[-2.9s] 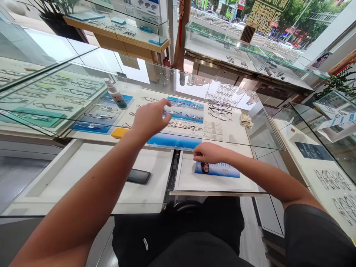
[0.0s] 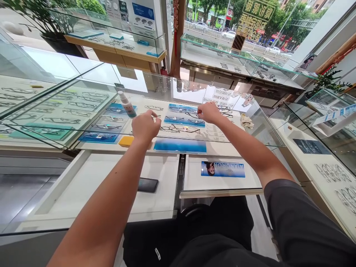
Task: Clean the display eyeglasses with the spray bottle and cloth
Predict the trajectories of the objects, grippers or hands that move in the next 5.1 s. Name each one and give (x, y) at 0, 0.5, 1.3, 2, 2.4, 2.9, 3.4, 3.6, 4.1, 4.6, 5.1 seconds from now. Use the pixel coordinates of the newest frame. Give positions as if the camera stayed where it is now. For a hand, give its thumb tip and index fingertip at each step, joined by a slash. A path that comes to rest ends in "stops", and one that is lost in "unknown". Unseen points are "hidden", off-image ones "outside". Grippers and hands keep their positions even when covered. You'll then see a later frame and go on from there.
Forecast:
dark thin-framed eyeglasses: hidden hidden hidden hidden hidden (193, 118) (196, 126) (196, 144) (201, 131) (194, 102) (194, 108)
right hand: (200, 114)/(199, 116) (199, 114)/(194, 114) (200, 132)/(197, 133) (197, 120)/(195, 113) (196, 119)/(194, 114) (196, 118)/(195, 115) (198, 127)/(196, 124) (201, 144)/(197, 141) (207, 131)/(201, 126) (199, 104)/(195, 100) (198, 110)/(196, 105)

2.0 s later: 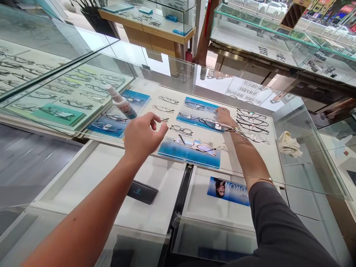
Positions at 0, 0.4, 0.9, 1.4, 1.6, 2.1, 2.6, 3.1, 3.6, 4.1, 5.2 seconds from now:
dark thin-framed eyeglasses: hidden hidden (212, 117) (213, 129) (209, 151) (220, 153) (217, 100) (216, 108) (219, 112) stops
left hand: (163, 124)/(159, 125) (164, 124)/(160, 125) (166, 123)/(162, 125) (168, 122)/(164, 122) (171, 123)/(166, 122) (171, 124)/(166, 122) (170, 123)/(166, 122) (170, 123)/(166, 123) (169, 123)/(166, 123) (190, 137)/(175, 149) (180, 130)/(180, 131)
right hand: (216, 121)/(215, 113) (214, 121)/(214, 114) (215, 120)/(214, 116) (216, 133)/(214, 129) (215, 158)/(211, 153) (232, 181)/(223, 169) (223, 107)/(219, 100) (220, 115)/(219, 107) (235, 119)/(231, 112) (265, 157)/(266, 157) (259, 157)/(256, 156)

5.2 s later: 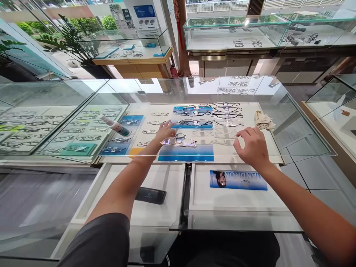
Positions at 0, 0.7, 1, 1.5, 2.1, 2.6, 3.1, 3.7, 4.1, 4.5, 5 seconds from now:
black round-framed eyeglasses: (178, 136) (183, 132) (182, 132) (175, 156) (167, 163) (164, 104) (164, 120) (162, 123) (159, 122) stops
left hand: (173, 136)/(174, 137) (179, 133)/(179, 133) (179, 133)/(178, 134) (168, 161)/(167, 160) (148, 175)/(152, 167) (160, 108)/(157, 108) (161, 124)/(159, 123) (166, 121)/(161, 119) (166, 117)/(159, 119) (166, 113)/(159, 115) (186, 194)/(169, 196)

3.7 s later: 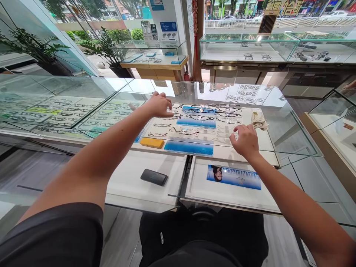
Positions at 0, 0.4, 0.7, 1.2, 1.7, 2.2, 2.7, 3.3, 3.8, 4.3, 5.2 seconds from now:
dark slim eyeglasses: hidden hidden hidden hidden hidden hidden hidden (186, 131) (174, 162) (180, 120) (176, 106)
left hand: (175, 115)/(171, 113) (176, 111)/(170, 113) (176, 107)/(170, 109) (185, 173)/(170, 172) (176, 139)/(170, 141) unknown
right hand: (233, 133)/(233, 133) (233, 133)/(233, 133) (233, 133)/(232, 133) (233, 134)/(234, 133) (234, 134)/(234, 134) (233, 135)/(234, 133) (233, 136)/(234, 134) (232, 135)/(234, 135) (245, 133)/(241, 129) (243, 132)/(239, 129) (242, 132)/(237, 132)

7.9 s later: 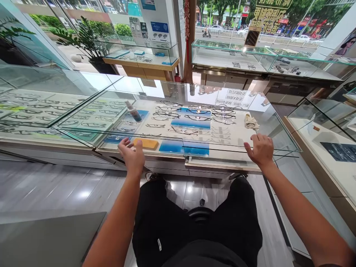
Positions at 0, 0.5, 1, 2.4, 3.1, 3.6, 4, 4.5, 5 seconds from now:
thin metal eyeglasses with clear lenses: (184, 131) (184, 131) (182, 130) (180, 83) (180, 80) (186, 80) (187, 84) (171, 80) (181, 83)
white drawer with blue poster: (227, 161) (226, 157) (220, 155) hidden hidden hidden hidden hidden hidden
left hand: (140, 140)/(130, 137) (180, 133)/(181, 132) (181, 130)/(180, 133) (180, 83)/(181, 88) (178, 81)/(180, 87) (181, 85)/(182, 90) (181, 85)/(183, 91) (172, 77)/(174, 84) (181, 85)/(182, 90)
right hand: (244, 142)/(249, 141) (247, 142)/(248, 133) (249, 145)/(248, 133) (185, 88)/(186, 92) (192, 83)/(192, 88) (187, 85)/(190, 87) (191, 88)/(194, 87) (197, 93)/(199, 90) (178, 93)/(179, 89)

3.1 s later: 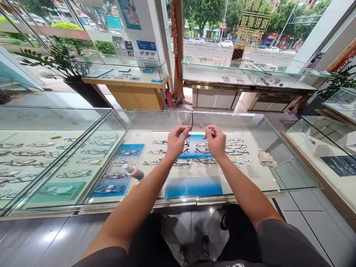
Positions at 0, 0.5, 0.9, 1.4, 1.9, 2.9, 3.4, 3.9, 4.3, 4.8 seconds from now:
small spray bottle with white cap: (134, 171) (134, 171) (134, 171) (134, 171) (134, 171) (135, 159) (172, 129) (182, 133) (182, 134) (187, 139)
thin metal eyeglasses with clear lenses: (192, 125) (199, 125) (198, 127) (182, 126) (194, 128) (200, 133) (203, 127) (194, 131) (192, 130) (201, 127)
left hand: (191, 129)/(191, 130) (194, 132)/(194, 133) (195, 131)/(194, 133) (185, 125)/(184, 127) (196, 134)/(195, 135) (146, 157)/(141, 154) (161, 112)/(176, 134) (183, 123)/(185, 140) (184, 124)/(186, 140) (194, 132)/(185, 147)
right hand: (206, 128)/(205, 130) (202, 131)/(203, 130) (204, 131)/(206, 128) (209, 133)/(209, 128) (192, 141)/(190, 134) (199, 134)/(196, 131) (201, 132)/(197, 130) (196, 135)/(190, 136) (196, 136)/(189, 138) (203, 128)/(195, 129)

